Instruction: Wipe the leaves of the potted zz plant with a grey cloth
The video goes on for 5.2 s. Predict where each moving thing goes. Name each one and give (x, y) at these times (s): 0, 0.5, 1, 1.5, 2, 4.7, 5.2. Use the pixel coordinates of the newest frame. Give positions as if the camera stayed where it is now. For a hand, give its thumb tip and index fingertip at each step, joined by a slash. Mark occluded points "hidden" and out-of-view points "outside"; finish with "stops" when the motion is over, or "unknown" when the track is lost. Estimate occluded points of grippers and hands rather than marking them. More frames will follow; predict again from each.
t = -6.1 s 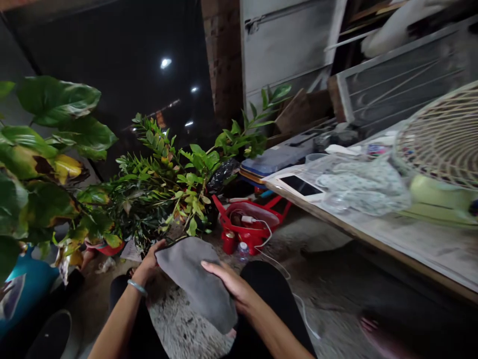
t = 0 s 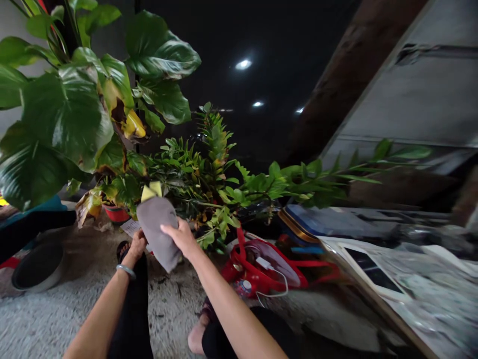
grey cloth: (159, 228) (188, 224) (226, 311) (297, 232) (292, 328) hidden (236, 291)
left hand: (153, 237)/(154, 233) (155, 238)/(157, 227) (166, 235)/(165, 231) (220, 224)/(221, 224) (265, 199)/(259, 189) (196, 224)/(201, 225) unknown
right hand: (162, 227)/(163, 223) (188, 221)/(188, 220) (241, 299)/(231, 292) (316, 241)/(302, 236) (318, 324)/(300, 316) unknown

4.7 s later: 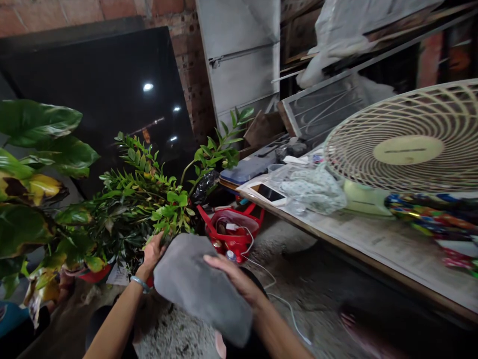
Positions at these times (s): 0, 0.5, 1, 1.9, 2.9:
grey cloth: hidden (183, 285) (184, 287) (199, 232) (212, 242)

